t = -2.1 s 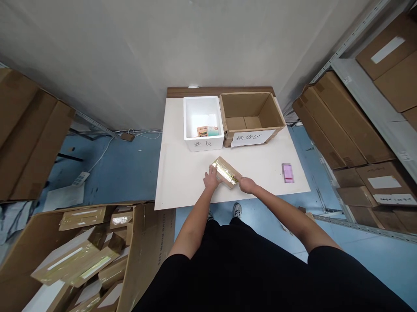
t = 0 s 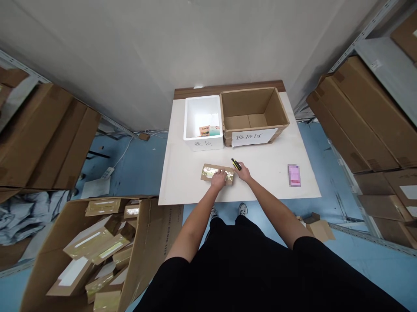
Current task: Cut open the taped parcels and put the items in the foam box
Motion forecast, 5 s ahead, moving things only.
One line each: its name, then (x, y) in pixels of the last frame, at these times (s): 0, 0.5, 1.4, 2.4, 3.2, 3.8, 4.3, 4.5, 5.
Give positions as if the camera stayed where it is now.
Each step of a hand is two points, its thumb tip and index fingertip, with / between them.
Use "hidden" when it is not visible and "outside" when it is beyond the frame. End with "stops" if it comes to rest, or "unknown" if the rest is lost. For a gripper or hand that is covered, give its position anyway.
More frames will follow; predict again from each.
black and yellow utility knife: (237, 165) (239, 175) (240, 181) (247, 188) (238, 160) (239, 166) (236, 170) (237, 178) (238, 178)
left hand: (224, 184)/(228, 176) (225, 185)/(226, 170) (226, 176)/(224, 164) (225, 173)/(224, 166) (222, 181)/(228, 174) (225, 185)/(224, 176) stops
right hand: (235, 169)/(236, 164) (238, 175)/(242, 177) (241, 183)/(240, 180) (245, 189)/(248, 187) (230, 164)/(238, 161) (230, 171)/(239, 166) (234, 170)/(235, 172) (235, 180)/(237, 184) (234, 180)/(241, 182)

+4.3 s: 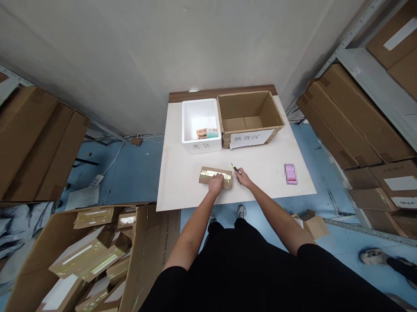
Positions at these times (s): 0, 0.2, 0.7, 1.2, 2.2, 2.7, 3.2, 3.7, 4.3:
black and yellow utility knife: (237, 171) (237, 179) (238, 179) (239, 180) (236, 186) (245, 185) (238, 172) (228, 180) (236, 179)
left hand: (223, 188)/(225, 179) (223, 188)/(223, 180) (223, 189)/(223, 181) (224, 189)/(223, 179) (224, 175)/(222, 168) (224, 175)/(222, 169) (223, 183)/(220, 172) (210, 179)/(207, 173) (217, 179)/(217, 179)
right hand: (235, 171)/(235, 173) (236, 181)/(238, 184) (235, 182)/(242, 183) (237, 178)/(240, 186) (235, 188)/(236, 184) (243, 188)/(246, 187) (231, 171)/(237, 172) (221, 180)/(222, 176) (231, 178)/(230, 172)

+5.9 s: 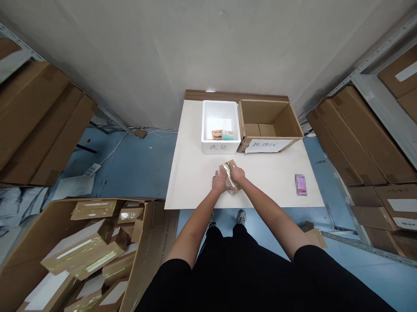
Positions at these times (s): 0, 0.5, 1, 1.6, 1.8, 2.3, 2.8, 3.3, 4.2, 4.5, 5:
black and yellow utility knife: (231, 170) (236, 178) (244, 191) (255, 182) (254, 178) (245, 171) (247, 179) (250, 179) (247, 186) (245, 187) (245, 182)
left hand: (234, 189)/(226, 170) (233, 188)/(226, 170) (234, 188)/(226, 170) (242, 189)/(236, 177) (241, 191)/(244, 181) (235, 189)/(236, 180) (235, 189)/(237, 181) (236, 180)/(237, 173) (236, 177)/(235, 169) stops
right hand: (229, 171)/(229, 164) (233, 188)/(235, 173) (244, 199)/(242, 188) (247, 182)/(256, 174) (246, 180)/(254, 171) (243, 174)/(244, 171) (246, 180)/(248, 183) (251, 178)/(250, 184) (245, 187)/(246, 181) (243, 188)/(246, 183) (242, 183)/(247, 181)

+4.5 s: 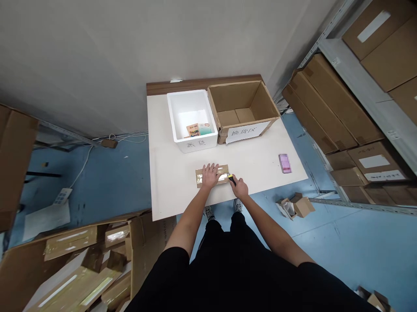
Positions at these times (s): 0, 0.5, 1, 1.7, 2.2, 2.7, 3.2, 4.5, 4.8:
small taped cardboard parcel: (212, 176) (212, 175) (223, 174) (211, 173) (213, 176) stops
black and yellow utility knife: (232, 179) (232, 174) (230, 153) (228, 158) (236, 173) (235, 172) (236, 174) (251, 172) (250, 167)
left hand: (221, 173)/(218, 164) (222, 173)/(217, 163) (221, 182)/(223, 171) (223, 181)/(218, 172) (225, 182)/(222, 173) (225, 184)/(222, 175) (222, 177)/(217, 164) stops
right hand: (231, 181)/(233, 174) (228, 177)/(233, 172) (224, 159)/(230, 155) (222, 167)/(228, 161) (233, 175)/(235, 177) (231, 174)/(238, 176) (237, 172)/(235, 176) (253, 165)/(250, 170) (248, 169)/(248, 168)

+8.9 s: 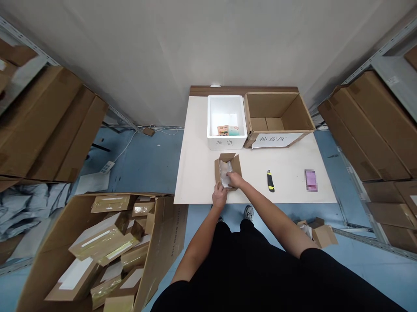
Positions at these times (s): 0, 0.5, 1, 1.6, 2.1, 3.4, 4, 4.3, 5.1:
small taped cardboard parcel: (227, 172) (226, 173) (225, 169) (203, 170) stops
clear bubble wrap bag: (225, 172) (223, 172) (225, 167) (241, 168) (253, 168) (273, 176) stops
green and white product box: hidden (223, 169) (224, 169) (238, 174) (241, 174) (240, 174) (247, 154) (247, 148) (253, 141)
left hand: (226, 190)/(228, 191) (224, 190)/(225, 191) (224, 186)/(225, 187) (200, 187)/(201, 187) (239, 185)/(239, 179) (239, 177)/(237, 175) (245, 163)/(240, 154) (246, 159)/(239, 146) (257, 154)/(249, 141)
right hand: (229, 185)/(225, 176) (223, 186)/(220, 179) (232, 180)/(227, 174) (247, 183)/(249, 176) (249, 179)/(253, 172) (245, 182)/(245, 172) (256, 166)/(253, 154) (255, 160)/(257, 145) (272, 155)/(270, 138)

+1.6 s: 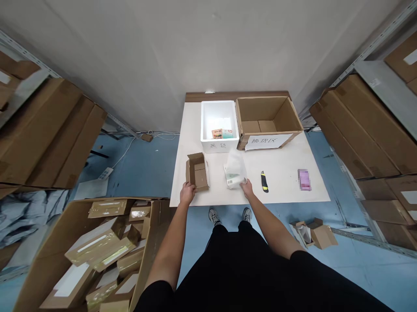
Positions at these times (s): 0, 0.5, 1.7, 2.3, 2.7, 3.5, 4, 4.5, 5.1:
clear bubble wrap bag: (235, 169) (247, 169) (266, 176) stops
green and white product box: (233, 176) (236, 176) (235, 176) (238, 155) (237, 149) (243, 142) (227, 127) (216, 127) (218, 130)
left hand: (195, 189)/(196, 189) (234, 186)/(233, 180) (234, 178)/(232, 176) (236, 163)/(231, 156) (235, 159)/(229, 147) (243, 154)/(237, 142) (219, 131)/(212, 121) (212, 122)/(207, 115) (238, 173)/(234, 167)
right hand: (241, 183)/(243, 177) (244, 180)/(247, 173) (240, 183)/(240, 173) (245, 166)/(243, 154) (244, 160)/(246, 146) (259, 154)/(258, 139) (238, 133)/(238, 125) (238, 123)/(240, 119) (264, 170)/(262, 165)

